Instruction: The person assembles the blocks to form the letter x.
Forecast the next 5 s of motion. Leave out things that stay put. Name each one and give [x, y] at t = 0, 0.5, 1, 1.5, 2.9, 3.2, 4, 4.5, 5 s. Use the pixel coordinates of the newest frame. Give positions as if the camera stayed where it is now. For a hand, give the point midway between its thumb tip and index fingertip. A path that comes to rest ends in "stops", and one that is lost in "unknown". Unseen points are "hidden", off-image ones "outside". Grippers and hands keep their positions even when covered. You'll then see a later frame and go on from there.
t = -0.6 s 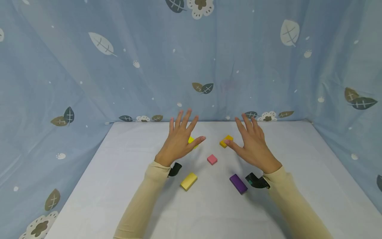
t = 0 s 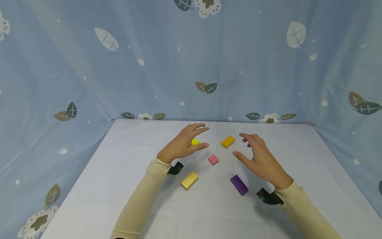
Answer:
left hand: [207, 138] [209, 144] [210, 149] [210, 153] [213, 160] stops
right hand: [236, 145] [236, 159] [236, 168] [235, 175] [235, 186] stops

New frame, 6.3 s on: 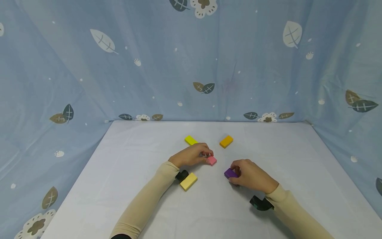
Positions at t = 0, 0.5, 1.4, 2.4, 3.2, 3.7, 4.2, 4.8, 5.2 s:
purple rectangular block: [233, 176] [229, 174] [227, 172] [225, 171] [223, 170] stops
right hand: [229, 179] [226, 176] [224, 174] [221, 172] stops

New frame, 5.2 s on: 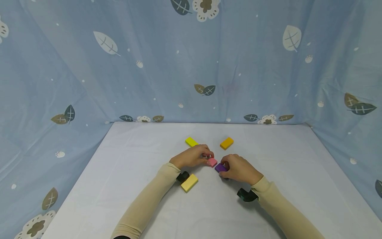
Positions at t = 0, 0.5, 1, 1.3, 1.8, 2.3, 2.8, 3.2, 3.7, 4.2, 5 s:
right hand: [219, 173] [219, 173] [218, 173] [218, 173] [217, 173] [217, 173] [217, 173] [217, 173] [217, 173] [216, 173] [218, 165]

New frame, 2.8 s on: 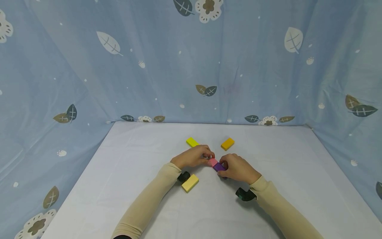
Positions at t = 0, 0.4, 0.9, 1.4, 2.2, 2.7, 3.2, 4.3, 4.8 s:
right hand: [218, 174] [218, 173] [218, 173] [217, 173] [219, 165] [220, 163] [221, 163] [219, 166] [219, 167]

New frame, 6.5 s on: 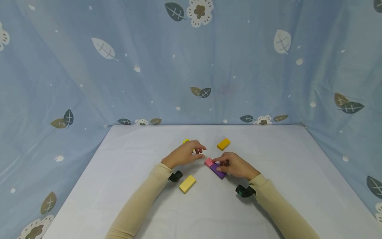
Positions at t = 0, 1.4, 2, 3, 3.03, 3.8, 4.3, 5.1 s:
left hand: [204, 155] [187, 168] [188, 178] [187, 187] [187, 187] [185, 188] [185, 187] [187, 185]

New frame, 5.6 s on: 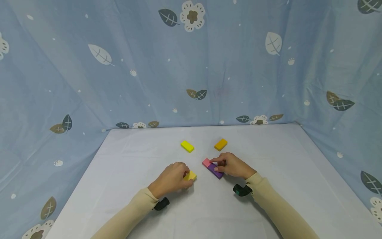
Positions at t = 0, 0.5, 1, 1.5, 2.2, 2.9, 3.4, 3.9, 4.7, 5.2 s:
pale yellow rectangular block: [188, 178] [190, 176] [191, 175] [192, 174] [193, 173] [194, 172] [195, 172] [197, 171] stops
left hand: [186, 183] [188, 181] [189, 180] [190, 179] [192, 177] [193, 176] [194, 176] [195, 175] stops

